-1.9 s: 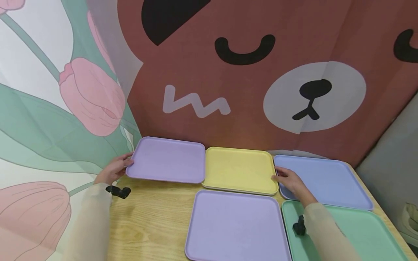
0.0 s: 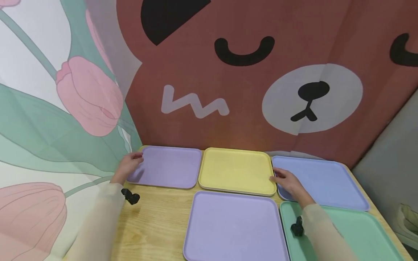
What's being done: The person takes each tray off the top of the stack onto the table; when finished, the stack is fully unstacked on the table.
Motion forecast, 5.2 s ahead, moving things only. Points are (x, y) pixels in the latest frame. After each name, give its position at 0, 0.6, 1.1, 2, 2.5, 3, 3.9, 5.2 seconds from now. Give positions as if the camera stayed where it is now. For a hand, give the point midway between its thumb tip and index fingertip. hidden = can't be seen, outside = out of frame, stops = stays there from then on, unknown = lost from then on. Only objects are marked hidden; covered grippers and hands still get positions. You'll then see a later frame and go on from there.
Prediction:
yellow tray: (237, 171) (237, 171) (237, 171) (237, 171) (237, 171) (237, 170) (233, 168) (209, 178)
left hand: (144, 157) (171, 158) (189, 162) (204, 167) (204, 168) (204, 166) (200, 162) (175, 170)

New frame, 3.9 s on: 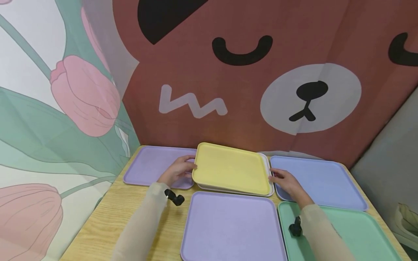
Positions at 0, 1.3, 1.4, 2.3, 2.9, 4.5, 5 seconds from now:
yellow tray: (231, 168) (207, 178) (205, 181) (183, 192) (171, 201) (141, 216) (140, 217)
left hand: (198, 162) (173, 170) (171, 172) (147, 183) (133, 193) (100, 211) unknown

